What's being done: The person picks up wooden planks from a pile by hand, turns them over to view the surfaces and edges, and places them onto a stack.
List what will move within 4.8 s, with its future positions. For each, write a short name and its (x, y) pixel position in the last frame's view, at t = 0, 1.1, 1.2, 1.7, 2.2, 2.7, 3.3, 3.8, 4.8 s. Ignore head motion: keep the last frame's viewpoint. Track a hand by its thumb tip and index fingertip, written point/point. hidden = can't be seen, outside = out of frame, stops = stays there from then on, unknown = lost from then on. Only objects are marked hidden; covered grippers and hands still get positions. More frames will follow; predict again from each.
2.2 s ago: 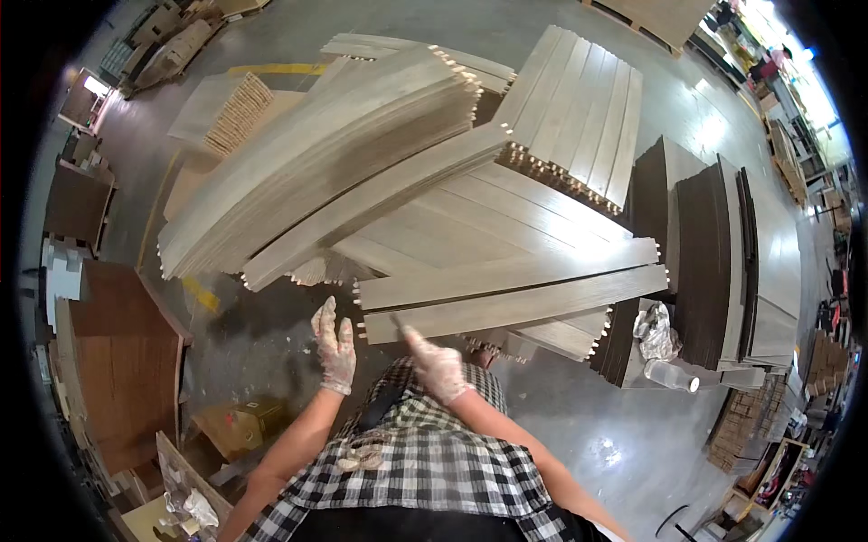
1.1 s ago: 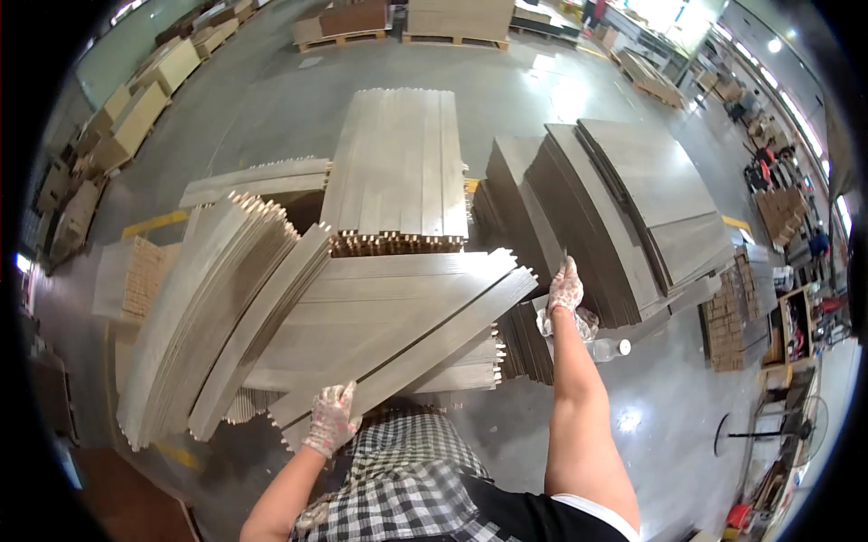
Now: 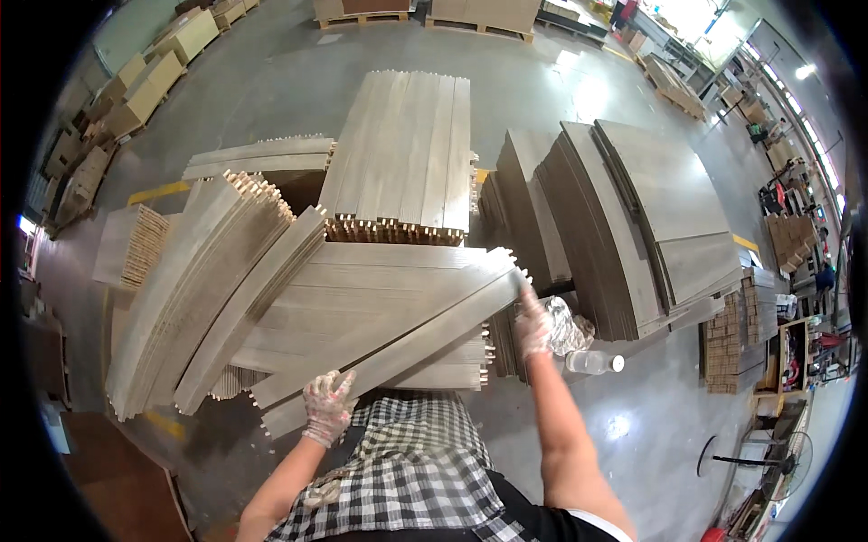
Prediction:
small flat metal scraper blade: (519, 282) (535, 280) (493, 297) (408, 352) (315, 405) (319, 391) (307, 406) (316, 402) (474, 309)
left hand: (350, 404)/(352, 374) (354, 403)/(346, 367) (354, 404)/(339, 367) (286, 425)/(263, 407) (278, 422)/(267, 408) (245, 429)/(247, 419) (239, 433)/(234, 421) (287, 408)/(269, 387) (375, 390)/(371, 357)
right hand: (515, 308)/(515, 289) (531, 298)/(535, 274) (488, 321)/(490, 300) (411, 381)/(403, 353) (350, 412)/(331, 395) (327, 423)/(308, 398) (315, 434)/(303, 421) (338, 420)/(325, 400) (470, 343)/(469, 320)

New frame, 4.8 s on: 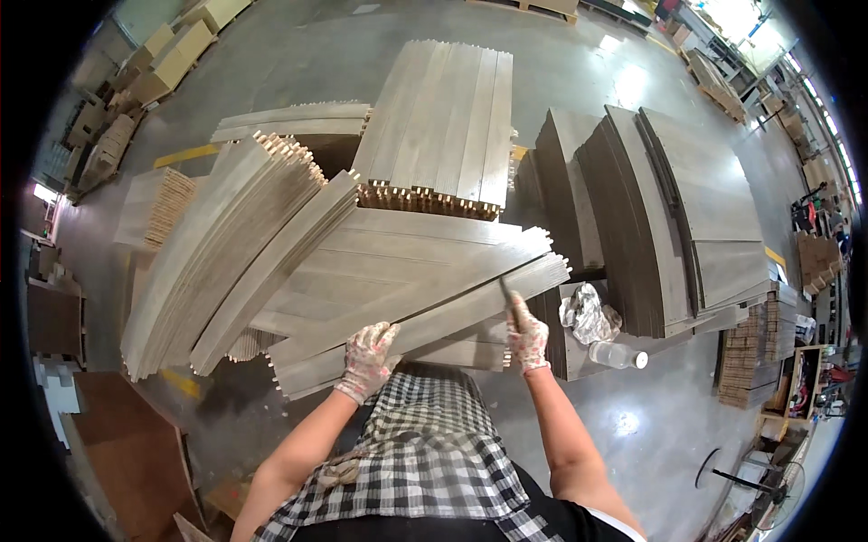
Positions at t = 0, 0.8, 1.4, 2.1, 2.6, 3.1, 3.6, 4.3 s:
small flat metal scraper blade: (506, 289) (463, 309) (606, 259) (516, 289) (496, 321) (462, 322) (477, 299) (534, 305)
long grey wooden plank with dowel ends: (434, 324) (434, 324) (438, 317) (423, 338) (272, 270) stops
long grey wooden plank with dowel ends: hidden hidden hidden (209, 422) (209, 422) (209, 422) (401, 344) (442, 325)
left hand: (396, 361)/(396, 327) (397, 359)/(397, 328) (396, 358)/(393, 317) (377, 382)/(402, 339) (263, 312)/(257, 280) (295, 307)/(290, 282) (354, 337)/(358, 293) (366, 379)/(368, 333)
right hand: (499, 322)/(500, 299) (459, 347)/(465, 303) (596, 268)/(602, 258) (512, 307)/(512, 292) (489, 339)/(491, 327) (458, 347)/(464, 331) (480, 319)/(481, 307) (523, 327)/(534, 307)

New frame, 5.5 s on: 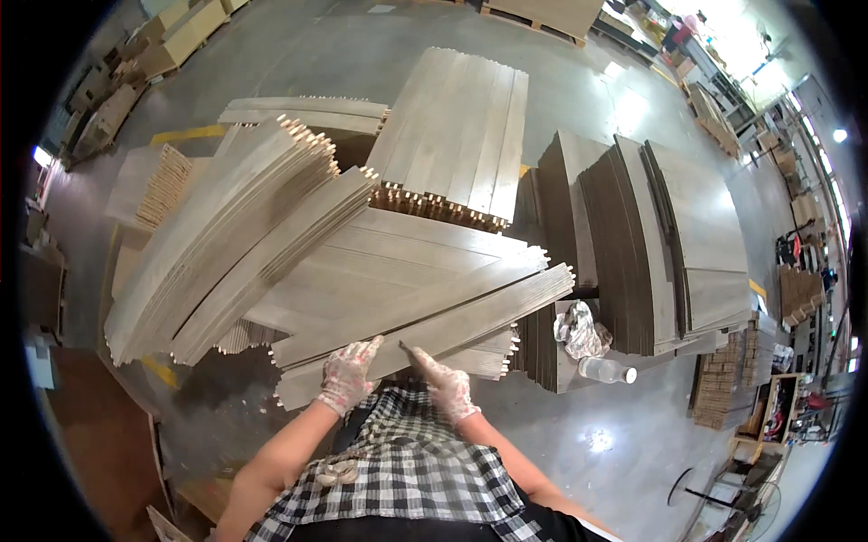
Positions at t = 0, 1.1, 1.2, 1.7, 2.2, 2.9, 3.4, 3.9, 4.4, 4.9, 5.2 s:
small flat metal scraper blade: (408, 352) (399, 345) (334, 380) (341, 364) (329, 329) (591, 239) (594, 248) (489, 319) (573, 285) (565, 288) (564, 285)
left hand: (373, 383)/(377, 337) (311, 402)/(284, 371) (313, 402)/(283, 369) (268, 400)/(243, 375) (318, 375)/(297, 346) (349, 394)/(344, 352) (347, 383)/(368, 359) (362, 386)/(363, 345) (359, 383)/(360, 343) (417, 369)/(427, 334) (415, 365)/(433, 331)
right hand: (469, 354)/(466, 330) (401, 382)/(390, 350) (369, 397)/(351, 370) (344, 400)/(334, 373) (338, 358)/(341, 331) (587, 254)/(599, 239) (593, 262)/(599, 252) (504, 342)/(503, 314) (569, 305)/(574, 285) (562, 305)/(573, 287) (556, 309)/(572, 281)

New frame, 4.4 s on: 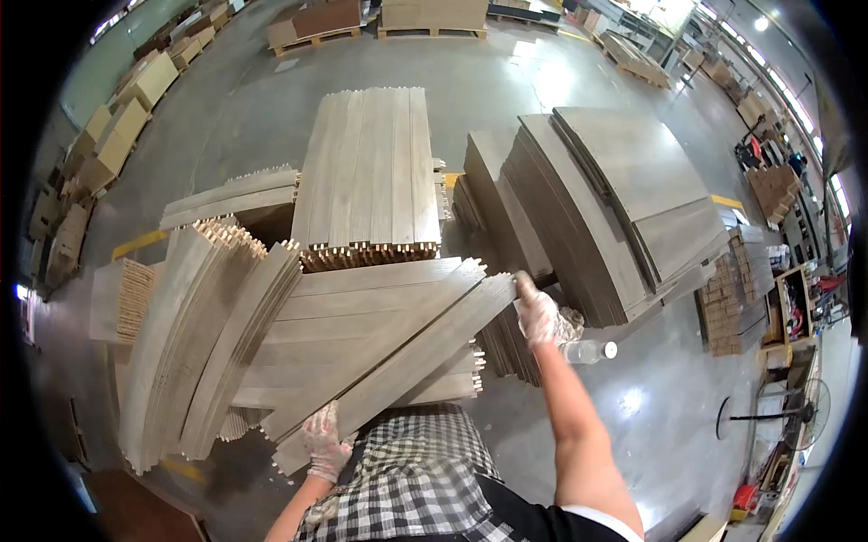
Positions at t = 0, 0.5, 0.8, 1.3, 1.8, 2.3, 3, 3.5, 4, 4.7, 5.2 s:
small flat metal scraper blade: (517, 282) (509, 288) (508, 285) (510, 282) (491, 294) (492, 291) (458, 319) (485, 294) (455, 325) (516, 291) (497, 289)
left hand: (345, 438)/(333, 403) (390, 411)/(385, 377) (387, 407)/(390, 373) (384, 408)/(389, 374) (388, 407)/(391, 374) (391, 405)/(391, 373) (392, 406)/(392, 373) (393, 407)/(395, 373) (395, 406)/(395, 374) (394, 404)/(393, 371) (390, 403)/(388, 371)
right hand: (519, 302)/(518, 282) (512, 305)/(516, 284) (509, 310)/(514, 278) (508, 309)/(507, 279) (492, 318)/(498, 283) (501, 314)/(495, 285) (468, 341)/(465, 310) (508, 310)/(495, 287) (466, 345)/(461, 320) (517, 304)/(519, 289) (504, 310)/(501, 282)

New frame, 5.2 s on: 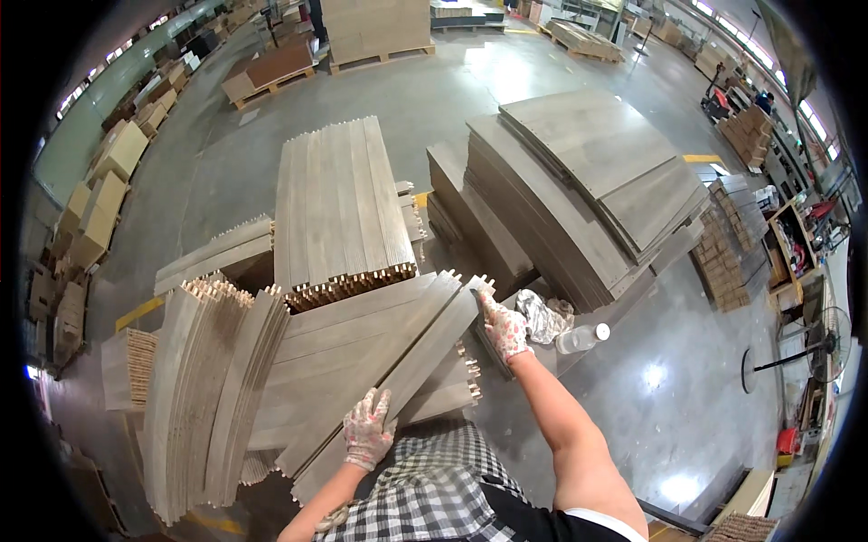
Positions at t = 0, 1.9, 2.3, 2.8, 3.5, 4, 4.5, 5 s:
small flat metal scraper blade: (479, 295) (493, 291) (489, 289) (485, 292) (438, 351) (437, 357) (437, 348) (412, 370)
left hand: (394, 423)/(386, 392) (399, 423)/(392, 392) (397, 422)/(390, 391) (396, 425)/(389, 393) (395, 427)/(380, 388) (378, 454)/(338, 420) (348, 478)/(328, 449) (336, 492)/(304, 468)
right hand: (490, 314)/(481, 287) (498, 318)/(494, 284) (496, 321)/(493, 287) (493, 314)/(489, 289) (444, 377)/(440, 343) (448, 378)/(434, 352) (445, 376)/(433, 349) (428, 401)/(413, 373)

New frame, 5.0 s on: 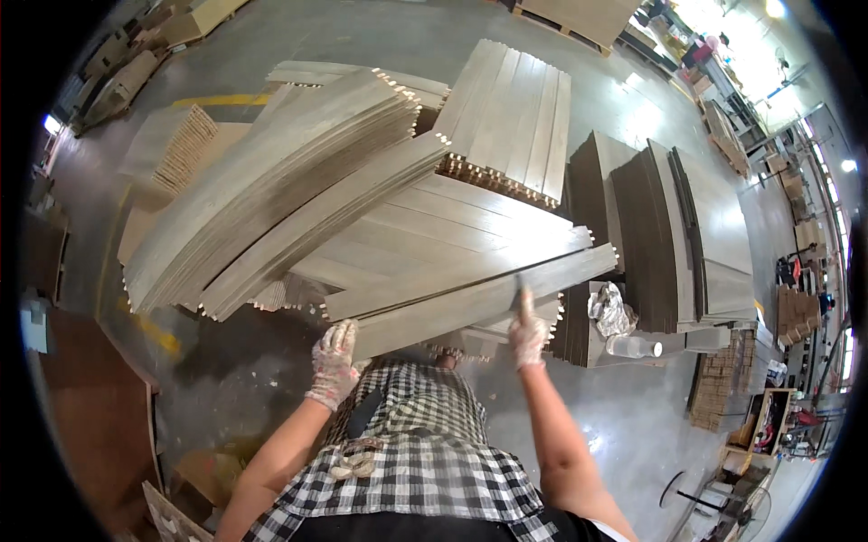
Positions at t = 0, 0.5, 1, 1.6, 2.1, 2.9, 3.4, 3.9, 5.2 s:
small flat metal scraper blade: (521, 285) (419, 328) (381, 330) (411, 319) (625, 257) (627, 261) (590, 293) (551, 309) (509, 301)
long grey wooden plank with dowel ends: (477, 302) (477, 302) (477, 302) (477, 302) (483, 298) (473, 298) (354, 234) (323, 205) (323, 205)
left hand: (366, 363)/(353, 321) (358, 361)/(332, 320) (335, 369)/(304, 335) (374, 346)/(362, 315) (433, 338)/(433, 299) (440, 336)/(446, 295) (325, 285)/(314, 248) (372, 296)/(372, 261) (395, 351)/(403, 308)
right hand: (513, 320)/(523, 287) (415, 354)/(417, 327) (387, 367)/(380, 334) (433, 352)/(422, 321) (621, 269)/(625, 253) (622, 268)/(624, 264) (591, 301)/(589, 292) (538, 326)/(542, 312) (506, 317)/(515, 291)

